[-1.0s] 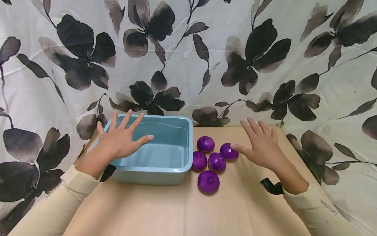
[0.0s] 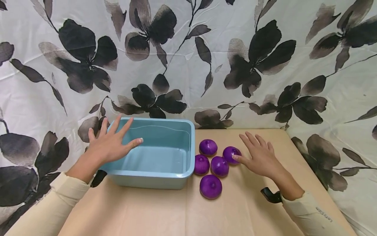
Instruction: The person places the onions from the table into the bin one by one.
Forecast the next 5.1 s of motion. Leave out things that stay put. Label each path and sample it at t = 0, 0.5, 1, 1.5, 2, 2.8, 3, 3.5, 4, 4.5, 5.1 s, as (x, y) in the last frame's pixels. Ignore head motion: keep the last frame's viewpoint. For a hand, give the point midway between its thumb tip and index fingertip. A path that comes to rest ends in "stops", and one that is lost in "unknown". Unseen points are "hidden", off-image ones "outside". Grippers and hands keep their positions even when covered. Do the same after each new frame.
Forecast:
purple onion: (232, 155) (232, 155) (232, 155) (232, 155) (232, 154) (234, 153) (233, 152) (229, 147) (219, 145) (209, 139) (193, 134)
left hand: (141, 128) (127, 131) (115, 132) (106, 143) stops
right hand: (241, 146) (241, 148) (240, 151) (238, 155) (236, 155) (238, 154) (237, 153) (232, 149) (222, 145) (213, 140) (196, 134)

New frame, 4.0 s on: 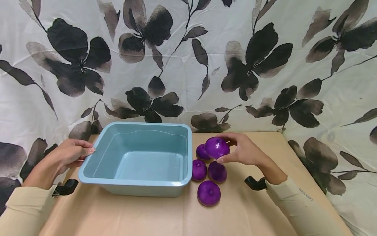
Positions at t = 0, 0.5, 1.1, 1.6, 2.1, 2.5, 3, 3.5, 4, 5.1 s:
purple onion: (217, 148) (207, 143) (191, 138) (174, 135) (159, 134) (145, 134) (131, 140) (124, 143) (122, 148) (132, 157)
right hand: (220, 149) (211, 143) (194, 138) (178, 136) (162, 135) (148, 135) (135, 141) (128, 143) (126, 147) (130, 149)

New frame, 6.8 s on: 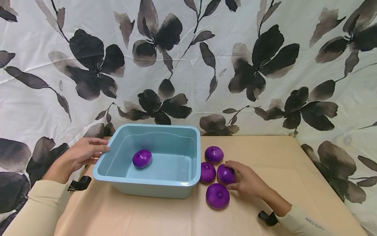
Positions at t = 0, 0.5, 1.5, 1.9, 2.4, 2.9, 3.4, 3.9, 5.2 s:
purple onion: (226, 174) (224, 175) (222, 160) (212, 157) (191, 152) (172, 150) (154, 149) (137, 151) (127, 162)
right hand: (230, 176) (226, 176) (225, 162) (216, 160) (195, 153) (176, 151) (157, 151) (141, 152) (130, 163)

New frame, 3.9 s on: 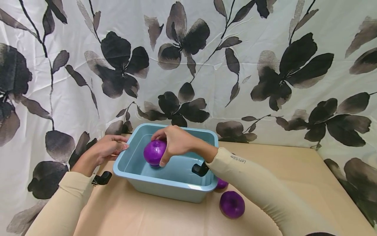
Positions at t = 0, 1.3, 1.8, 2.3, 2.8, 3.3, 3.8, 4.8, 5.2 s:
purple onion: (156, 153) (144, 162) (143, 163) (145, 166) (144, 170) (145, 171) (151, 175) stops
right hand: (159, 153) (146, 163) (146, 164) (148, 167) (149, 171) (149, 171) (152, 150) (235, 169) (239, 193)

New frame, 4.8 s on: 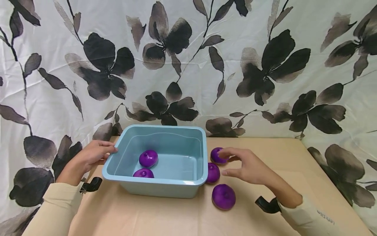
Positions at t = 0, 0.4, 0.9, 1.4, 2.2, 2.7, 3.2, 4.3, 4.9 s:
purple onion: (224, 197) (224, 197) (222, 196) (221, 199) (217, 204) (215, 188) (207, 174) (175, 151) (162, 147)
right hand: (223, 164) (228, 188) (225, 198) (223, 199) (220, 204) (218, 188) (209, 176) (183, 150) (172, 147)

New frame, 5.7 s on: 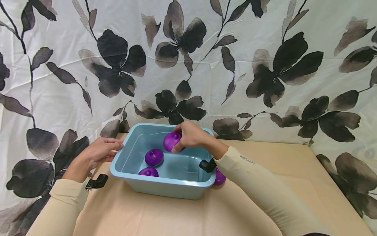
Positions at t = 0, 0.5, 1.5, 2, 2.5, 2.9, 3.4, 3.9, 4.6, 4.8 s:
purple onion: (174, 142) (172, 144) (177, 155) (179, 161) stops
purple onion: (219, 177) (219, 177) (219, 177) (219, 177) (219, 177) (219, 177) (219, 177) (218, 170) (219, 171) (223, 170)
right hand: (176, 142) (174, 144) (178, 158) (174, 155) (186, 139) (222, 155) (226, 172) (220, 174) (220, 174) (224, 174)

